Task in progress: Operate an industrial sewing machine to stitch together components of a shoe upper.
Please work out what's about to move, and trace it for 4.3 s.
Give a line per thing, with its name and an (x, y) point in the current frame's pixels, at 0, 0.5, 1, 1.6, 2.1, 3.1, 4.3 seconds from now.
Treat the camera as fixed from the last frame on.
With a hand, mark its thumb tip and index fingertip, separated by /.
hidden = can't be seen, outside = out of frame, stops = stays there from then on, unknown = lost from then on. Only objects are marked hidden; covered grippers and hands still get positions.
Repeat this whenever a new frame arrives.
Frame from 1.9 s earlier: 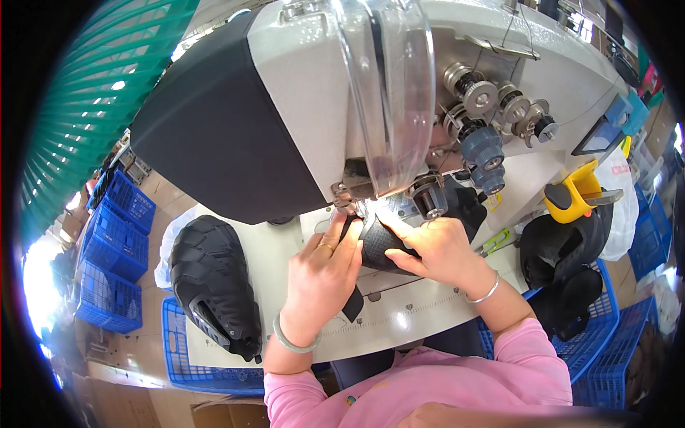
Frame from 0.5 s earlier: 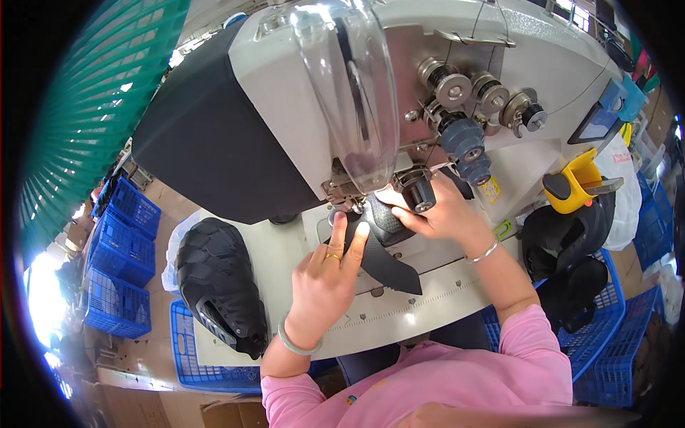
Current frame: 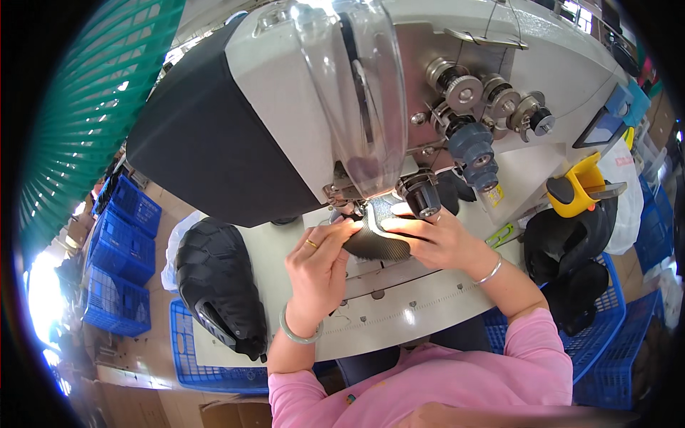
right hand: (398, 247)/(384, 238) (400, 253)/(395, 242) (400, 259)/(391, 246) (398, 260)/(392, 242) (400, 244)/(388, 231) (399, 241)/(388, 223) (399, 257)/(387, 241)

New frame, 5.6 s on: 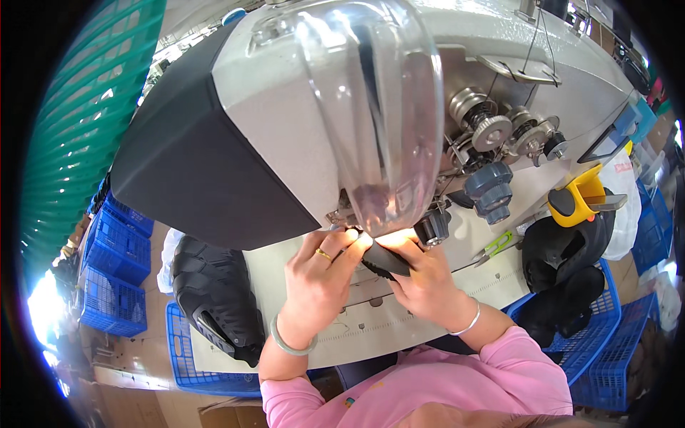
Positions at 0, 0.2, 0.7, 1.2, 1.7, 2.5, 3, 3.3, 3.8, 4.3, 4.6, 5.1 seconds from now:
black shoe upper with toe strip: (385, 255) (385, 255) (379, 245) (386, 258) (388, 257) (375, 247) (381, 248) (386, 258) (386, 253) (384, 251) (381, 238) (382, 250)
left hand: (347, 259)/(363, 239) (349, 260)/(364, 239) (353, 233)/(352, 227) (350, 267)/(360, 248) (351, 265)/(359, 249) (349, 251)/(355, 239) (354, 256)/(362, 245) (353, 264)/(362, 246) (351, 265)/(363, 239) (353, 262)/(360, 244) (353, 238)/(354, 227) (346, 262)/(362, 245)
right hand: (386, 276)/(374, 257) (385, 272)/(375, 254) (369, 267)/(367, 248) (390, 279)/(382, 266) (392, 279)/(381, 262) (374, 269)/(370, 250) (383, 275)/(372, 261) (399, 271)/(378, 252) (398, 266)/(381, 249) (386, 270)/(379, 249) (374, 261)/(366, 244) (396, 272)/(382, 254)

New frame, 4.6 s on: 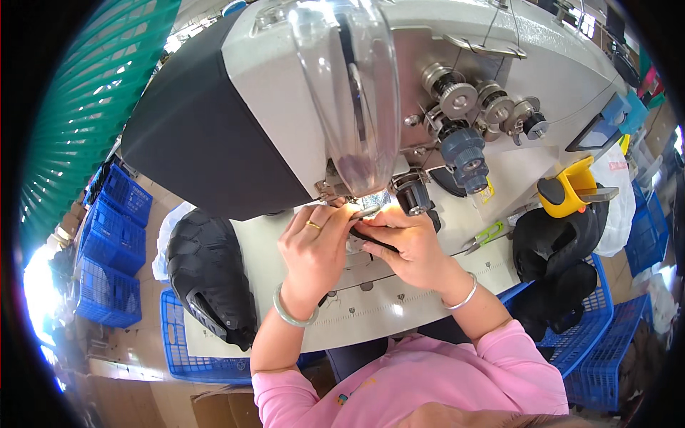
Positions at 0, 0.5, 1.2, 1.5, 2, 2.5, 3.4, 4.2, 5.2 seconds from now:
left hand: (345, 222)/(347, 210) (338, 245)/(354, 228) (342, 241)/(353, 223) (340, 230)/(346, 216) (338, 253)/(352, 225) (340, 241)/(357, 224) (343, 249)/(353, 224) (340, 240)/(354, 225) (345, 233)/(346, 218)
right hand: (365, 245)/(358, 228) (387, 257)/(373, 238) (379, 252)/(370, 234) (373, 251)/(368, 230) (392, 247)/(374, 226) (393, 243)/(374, 225) (393, 241)/(374, 223) (389, 250)/(376, 226) (386, 239)/(380, 211)

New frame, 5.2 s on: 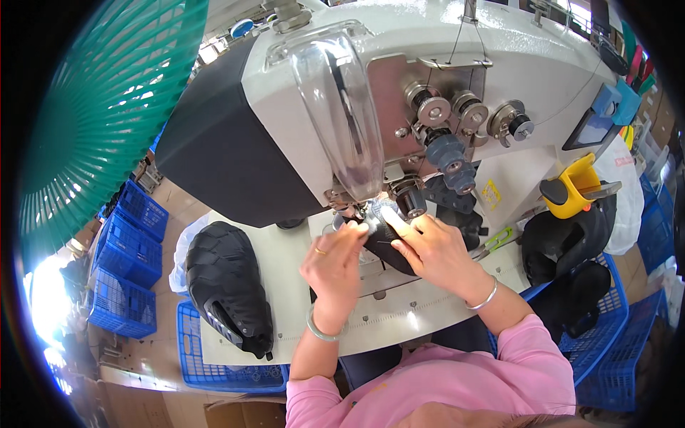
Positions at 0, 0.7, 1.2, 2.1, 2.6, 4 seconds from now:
black shoe upper with toe strip: (392, 240) (391, 241) (389, 238) (391, 237) (389, 237) (389, 225)
right hand: (396, 247)/(389, 220) (389, 246)/(389, 216) (383, 247)/(383, 215) (383, 242)/(383, 205) (383, 244)/(388, 218) (380, 212)/(394, 205)

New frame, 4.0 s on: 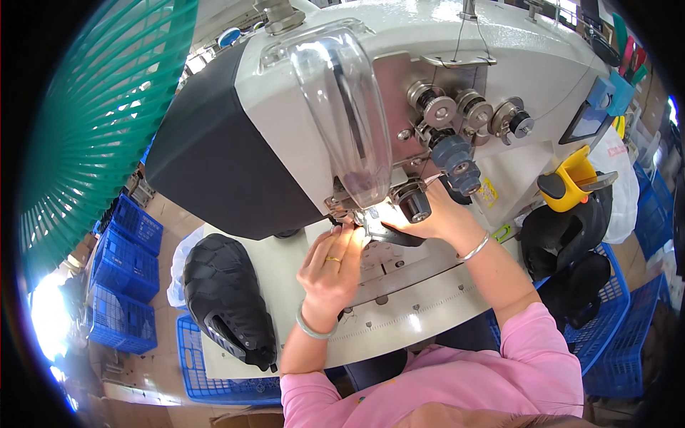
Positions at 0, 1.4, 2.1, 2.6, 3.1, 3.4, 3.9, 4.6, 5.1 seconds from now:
black shoe upper with toe strip: (387, 229) (331, 225) (292, 225) (370, 322) (399, 329) (399, 327) (397, 322) (393, 321) (402, 323)
left hand: (358, 241)/(357, 233) (328, 215)/(328, 216) (257, 189)/(250, 172) (334, 283)/(319, 288) (371, 288)/(383, 299) (376, 292)/(386, 295) (361, 283)/(377, 293) (373, 297)/(372, 287) (381, 307)/(375, 292)
right hand: (378, 216)/(391, 208) (395, 222)/(388, 215) (396, 191)/(390, 182) (355, 290)/(340, 271) (394, 280)/(383, 293) (393, 267)/(389, 290) (393, 262)/(383, 285) (398, 272)/(390, 276) (407, 316)/(391, 287)

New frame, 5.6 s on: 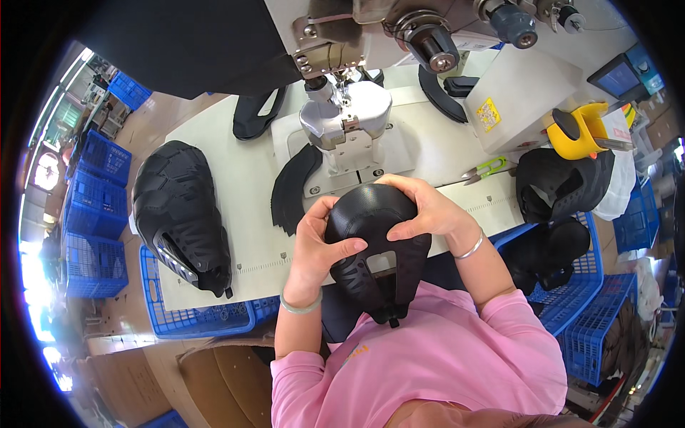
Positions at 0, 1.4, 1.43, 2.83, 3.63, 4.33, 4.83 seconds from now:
black shoe upper with toe strip: (378, 244) (376, 252) (376, 252) (318, 270) (326, 282) (242, 268) (180, 222)
left hand: (365, 238)/(351, 205) (324, 211)/(347, 206) (320, 209)/(344, 205) (319, 254)/(346, 197) (332, 275)/(375, 224) (226, 276)/(193, 245) (147, 225)/(133, 227)
right hand: (387, 242)/(365, 200) (388, 211)/(364, 203) (391, 200)/(365, 201) (350, 187)/(338, 154) (348, 195)/(349, 203) (374, 201)/(369, 196) (403, 217)/(398, 208)

